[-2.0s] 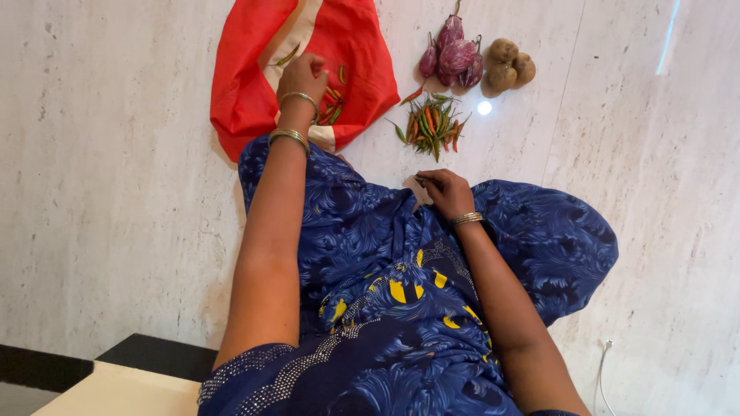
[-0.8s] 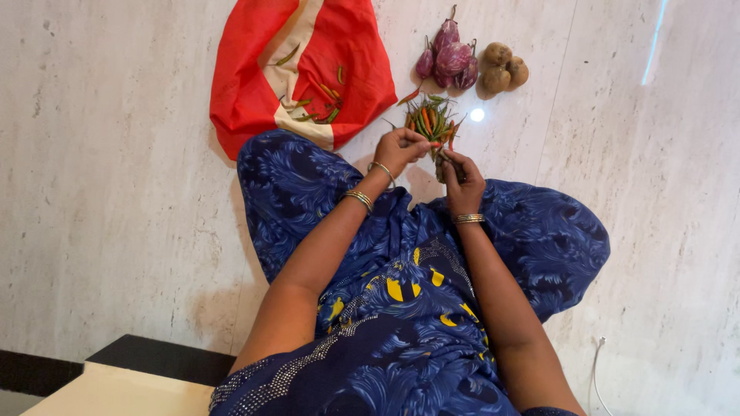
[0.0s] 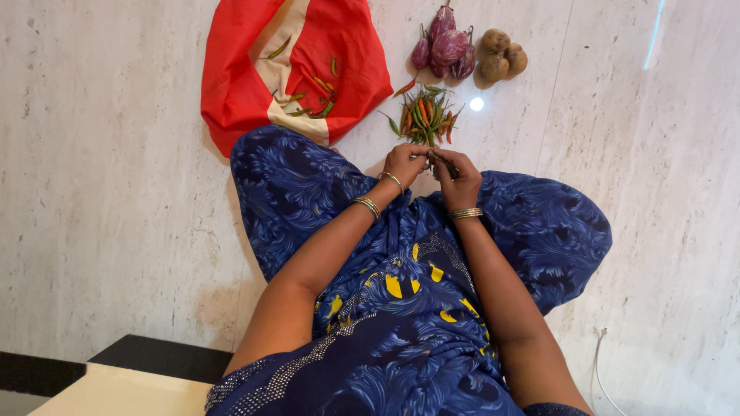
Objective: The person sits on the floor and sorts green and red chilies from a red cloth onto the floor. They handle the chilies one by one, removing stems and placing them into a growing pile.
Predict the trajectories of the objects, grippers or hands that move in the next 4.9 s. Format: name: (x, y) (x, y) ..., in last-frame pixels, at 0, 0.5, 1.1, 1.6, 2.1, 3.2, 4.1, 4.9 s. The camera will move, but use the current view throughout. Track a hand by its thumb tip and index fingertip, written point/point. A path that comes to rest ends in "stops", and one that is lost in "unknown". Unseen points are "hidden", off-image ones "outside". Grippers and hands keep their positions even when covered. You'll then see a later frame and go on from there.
small red chili: (428, 154) (425, 143) (420, 118) hidden hidden hidden hidden hidden
small green chili: (296, 97) (296, 97) (296, 97) hidden hidden (427, 154) (426, 151) (415, 112)
bunch of green chili stems: (438, 161) (426, 163) (424, 164) (423, 166) (422, 166) (436, 164) (434, 164) (417, 166)
left hand: (424, 155)/(430, 150) (422, 146)/(423, 137) (421, 124)/(420, 113) (346, 52)/(344, 43) (299, 84)/(301, 87) (428, 154)/(428, 144) (425, 150)/(426, 142) (411, 115)/(410, 106)
right hand: (439, 161)/(439, 151) (428, 168)/(426, 158) (427, 169)/(425, 160) (427, 171)/(424, 161) (425, 169)/(424, 160) (435, 165)/(433, 155) (433, 164)/(431, 152) (421, 171)/(417, 161)

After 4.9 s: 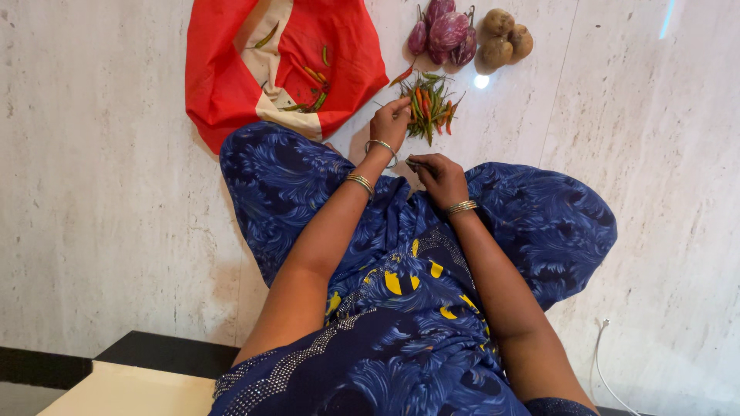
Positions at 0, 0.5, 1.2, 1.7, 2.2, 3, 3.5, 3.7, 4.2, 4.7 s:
slim orange chili: (313, 74) (313, 74) hidden hidden (429, 141) (422, 151) (421, 151) (417, 151) (418, 136) (406, 99)
bunch of green chili stems: (413, 163) (413, 164) (412, 164) (411, 164) (441, 152) (438, 157) (438, 156) (435, 156) (425, 152) (414, 152)
left hand: (407, 109)/(405, 99) (405, 110)/(406, 101) (317, 71)/(316, 63) (317, 61)/(317, 53) (427, 152)/(429, 136) (421, 160)/(429, 139) (419, 161)/(427, 141) (420, 155)/(424, 142) (420, 141)/(418, 129) (403, 110)/(400, 95)
right hand: (418, 168)/(413, 158) (417, 171)/(413, 159) (417, 170)/(413, 159) (417, 170)/(412, 159) (441, 154)/(442, 143) (437, 157)/(438, 146) (437, 156)/(436, 145) (434, 157)/(433, 146) (426, 156)/(425, 145) (418, 157)/(413, 148)

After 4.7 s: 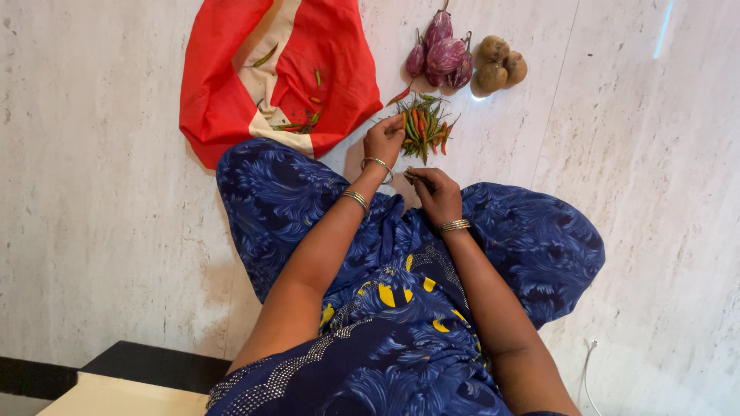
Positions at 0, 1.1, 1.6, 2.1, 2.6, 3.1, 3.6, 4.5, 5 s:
long green chili: (264, 58) hidden (318, 52) (423, 173) (416, 173) (416, 176) (416, 180) (417, 174) (404, 143)
bunch of green chili stems: (412, 176) (418, 181) (420, 177) (434, 180) (432, 182) (434, 180) (437, 179) (426, 183) (414, 188)
left hand: (402, 131)/(399, 115) (266, 70)/(266, 66) (322, 62)/(318, 51) (420, 175)/(421, 164) (422, 175)/(422, 155) (422, 178)/(426, 162) (422, 181)/(426, 164) (415, 173)/(419, 161) (405, 147)/(403, 135)
right hand: (416, 180)/(412, 171) (422, 186)/(419, 176) (423, 182)/(421, 172) (430, 180)/(430, 169) (431, 182)/(430, 172) (433, 180)/(434, 169) (434, 179)/(436, 169) (424, 184)/(424, 175) (417, 190)/(413, 183)

